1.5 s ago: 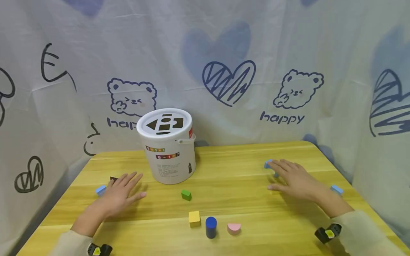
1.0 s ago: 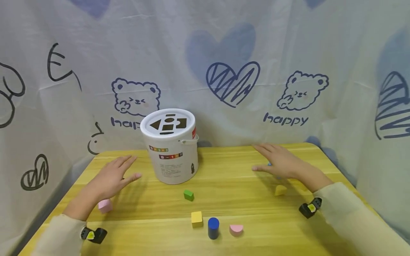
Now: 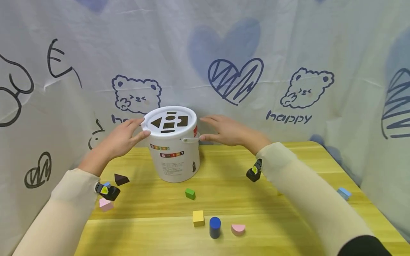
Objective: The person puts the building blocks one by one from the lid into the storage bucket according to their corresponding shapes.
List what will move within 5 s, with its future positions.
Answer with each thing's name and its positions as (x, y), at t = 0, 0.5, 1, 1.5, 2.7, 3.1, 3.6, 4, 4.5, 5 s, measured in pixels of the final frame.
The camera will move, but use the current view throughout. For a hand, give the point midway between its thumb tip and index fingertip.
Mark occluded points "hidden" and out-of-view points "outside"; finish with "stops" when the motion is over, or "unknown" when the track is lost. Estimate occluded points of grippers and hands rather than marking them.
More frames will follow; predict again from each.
white shape-sorter bucket with lid: (173, 145) (173, 145) (176, 146) (188, 151) (219, 160) (223, 163) stops
left hand: (149, 125) (151, 121) (155, 124) (166, 128) (198, 134) (202, 137) stops
right hand: (199, 129) (185, 130) (190, 132) (204, 135) (241, 144) (247, 150) (255, 150) (265, 158) (274, 176) (274, 183)

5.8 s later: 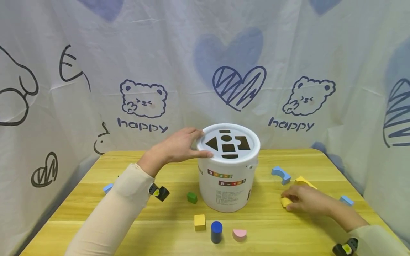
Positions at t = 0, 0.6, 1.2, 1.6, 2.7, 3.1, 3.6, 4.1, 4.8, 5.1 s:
yellow semicircle block: (286, 203) (286, 201) (284, 190) (281, 178) (259, 140) (244, 143) (230, 147) hidden hidden hidden
right hand: (277, 198) (277, 200) (275, 188) (272, 177) (252, 143) (237, 145) (224, 149) (224, 152) (252, 145) (262, 150)

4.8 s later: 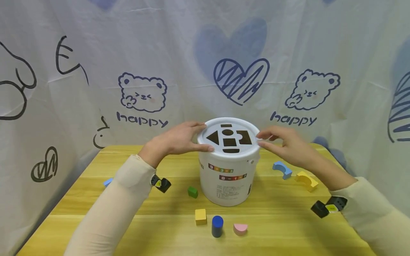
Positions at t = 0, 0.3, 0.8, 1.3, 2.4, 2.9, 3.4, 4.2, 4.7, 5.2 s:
light blue arch block: (283, 169) (283, 169) (283, 169) (283, 169) (283, 171) (284, 175) (277, 171) (282, 152) (284, 144) (274, 137)
right hand: (253, 142) (264, 146) (271, 157) (274, 162) (275, 170) (273, 171) (268, 166) (271, 150) (271, 142) (265, 136)

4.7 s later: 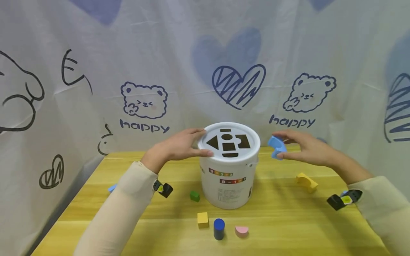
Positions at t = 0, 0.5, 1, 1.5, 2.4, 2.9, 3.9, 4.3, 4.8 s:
light blue arch block: (278, 146) (270, 140) (255, 134) (246, 135) hidden hidden hidden hidden hidden
right hand: (269, 145) (263, 139) (249, 132) (239, 133) (236, 141) (246, 137) (281, 156) (291, 165) (295, 171)

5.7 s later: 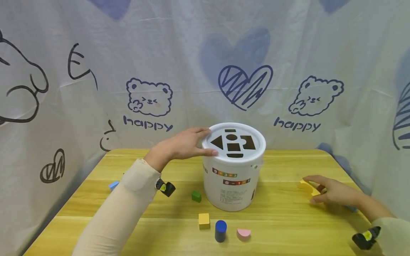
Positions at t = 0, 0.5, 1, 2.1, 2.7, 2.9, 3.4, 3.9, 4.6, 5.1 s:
yellow arch block: (309, 188) (310, 191) (304, 189) (296, 158) (282, 139) (273, 134) (257, 134) (249, 136) (249, 140) hidden
right hand: (300, 185) (298, 189) (292, 185) (284, 157) (270, 139) (262, 135) (247, 133) (240, 136) (239, 139) (240, 141)

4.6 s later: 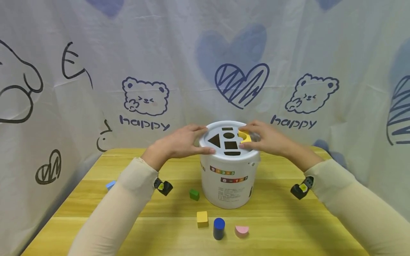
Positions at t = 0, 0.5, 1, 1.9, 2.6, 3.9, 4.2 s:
right hand: (236, 138) (237, 139) (245, 134) (282, 139) (312, 156) (332, 190) (331, 191)

